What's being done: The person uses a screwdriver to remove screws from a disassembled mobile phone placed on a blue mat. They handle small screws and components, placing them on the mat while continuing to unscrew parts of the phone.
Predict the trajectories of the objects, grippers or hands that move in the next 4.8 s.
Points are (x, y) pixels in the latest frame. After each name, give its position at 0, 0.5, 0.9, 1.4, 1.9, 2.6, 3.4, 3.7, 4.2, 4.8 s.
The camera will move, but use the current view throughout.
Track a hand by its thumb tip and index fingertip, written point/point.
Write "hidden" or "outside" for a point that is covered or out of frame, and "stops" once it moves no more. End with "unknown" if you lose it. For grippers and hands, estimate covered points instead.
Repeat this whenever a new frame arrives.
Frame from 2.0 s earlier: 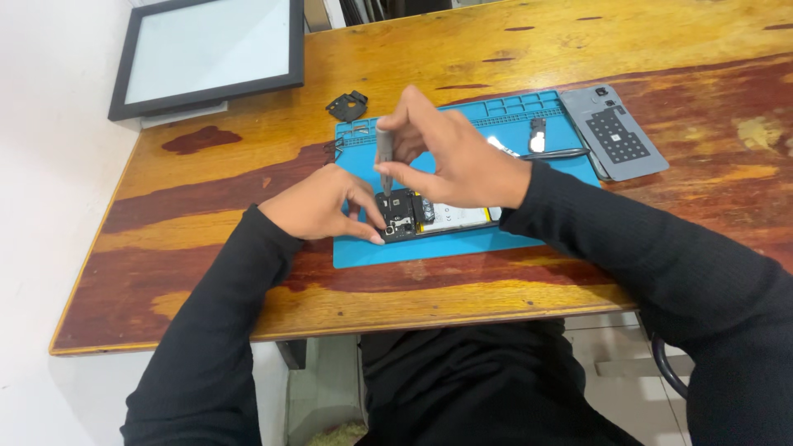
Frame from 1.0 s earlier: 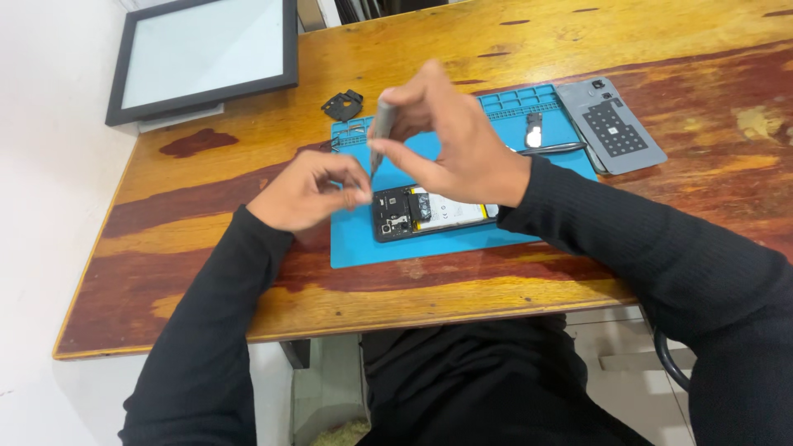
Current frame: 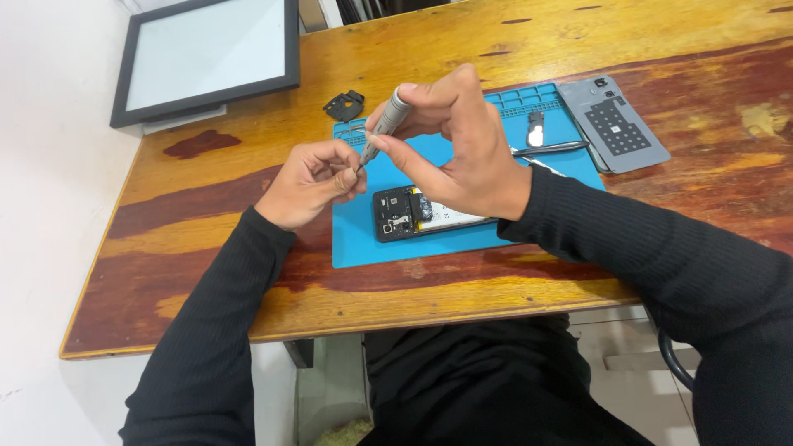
gray precision screwdriver: (383, 128) (370, 182) (366, 196) (357, 204) (371, 201) (387, 244) (399, 182) stops
left hand: (354, 172)/(356, 176) (359, 239)/(368, 229) (365, 248)/(362, 234) (360, 231)/(354, 226) (345, 205)/(358, 198) (367, 215)/(375, 188) (371, 216)/(375, 183) (370, 217)/(373, 183) (374, 221)/(375, 182) (378, 221)/(379, 179)
right hand: (386, 140)/(411, 103) (368, 197)/(372, 159) (369, 213)/(368, 178) (361, 219)/(367, 191) (367, 231)/(366, 184) (390, 248)/(400, 246) (393, 193)/(399, 152) (391, 195)/(399, 152) (391, 199)/(397, 154) (394, 200)/(401, 160)

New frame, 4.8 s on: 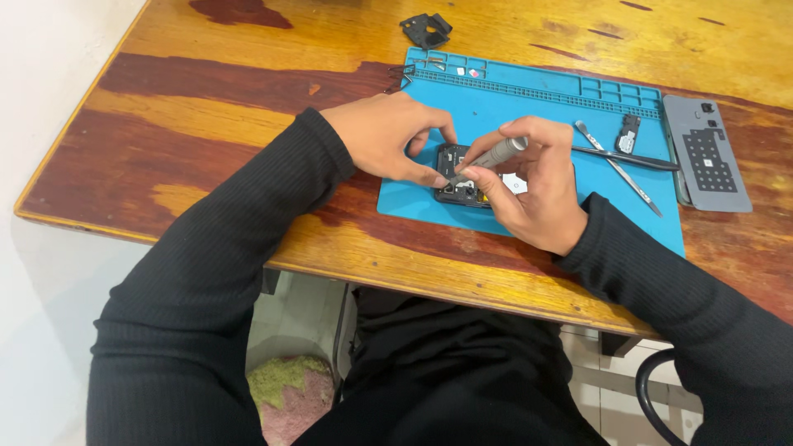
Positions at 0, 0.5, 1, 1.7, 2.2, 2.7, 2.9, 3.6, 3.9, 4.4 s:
gray precision screwdriver: (487, 161) (463, 165) (465, 168) (467, 170) (582, 93) (602, 90) (596, 87) (549, 112) (537, 112) (524, 121)
left hand: (436, 187)/(444, 142) (435, 186)/(440, 147) (438, 184)/(440, 146) (444, 108)/(449, 96) (455, 129)/(459, 117) (459, 116)/(447, 111) (455, 111)/(443, 106) (460, 129)/(442, 123) (466, 129)/(448, 125) (447, 78)/(440, 97)
right hand: (471, 173)/(509, 133) (479, 164)/(470, 128) (475, 172)/(481, 142) (468, 175)/(490, 155) (602, 81)/(618, 65) (626, 71)/(618, 73) (600, 78)/(619, 70) (542, 109)/(579, 86) (538, 115)/(577, 94) (534, 132)/(582, 121)

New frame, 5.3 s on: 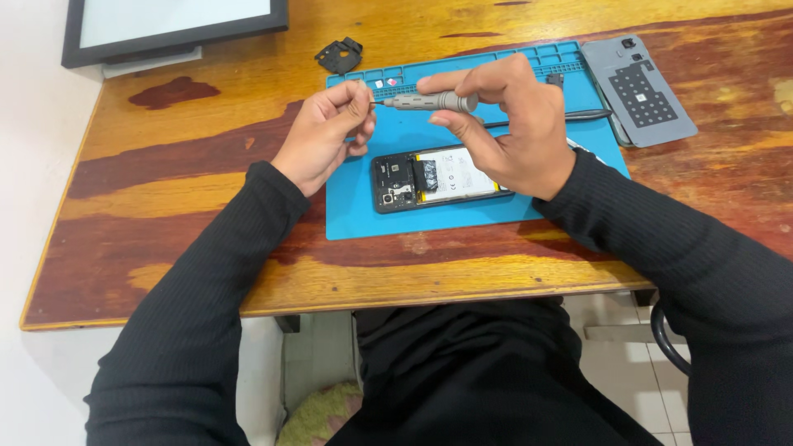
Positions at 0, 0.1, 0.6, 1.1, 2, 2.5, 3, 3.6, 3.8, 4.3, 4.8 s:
gray precision screwdriver: (426, 102) (426, 101) (434, 98) (440, 98) (427, 135) (424, 138) (413, 142) (410, 144) (411, 144) (408, 145) (419, 135)
left hand: (365, 93)/(365, 114) (365, 94)/(365, 114) (382, 115)/(382, 127) (393, 148)/(395, 143) (384, 188)/(408, 175) (385, 188)/(408, 178) (367, 144)/(380, 127) (398, 120)/(391, 113) (392, 108)/(386, 105) (372, 95)/(367, 113) (374, 89)/(374, 115)
right hand: (437, 112)/(472, 92) (436, 112)/(470, 91) (442, 95)/(475, 71) (447, 85)/(478, 63) (426, 133)/(439, 102) (423, 138)/(431, 108) (402, 154)/(408, 118) (415, 151)/(419, 128) (407, 154)/(414, 131) (408, 167)/(408, 127) (410, 158)/(411, 114)

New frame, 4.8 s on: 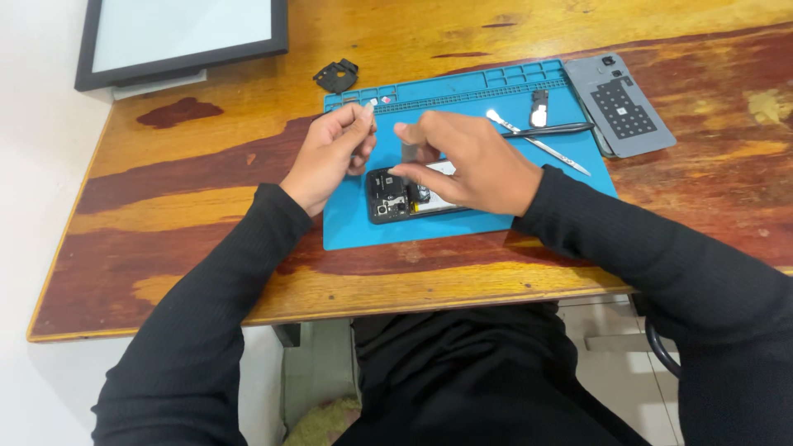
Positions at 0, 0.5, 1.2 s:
gray precision screwdriver: (409, 154) (415, 125) (417, 122)
right hand: (402, 175)/(401, 134) (415, 133)/(441, 110) (415, 130)/(444, 109)

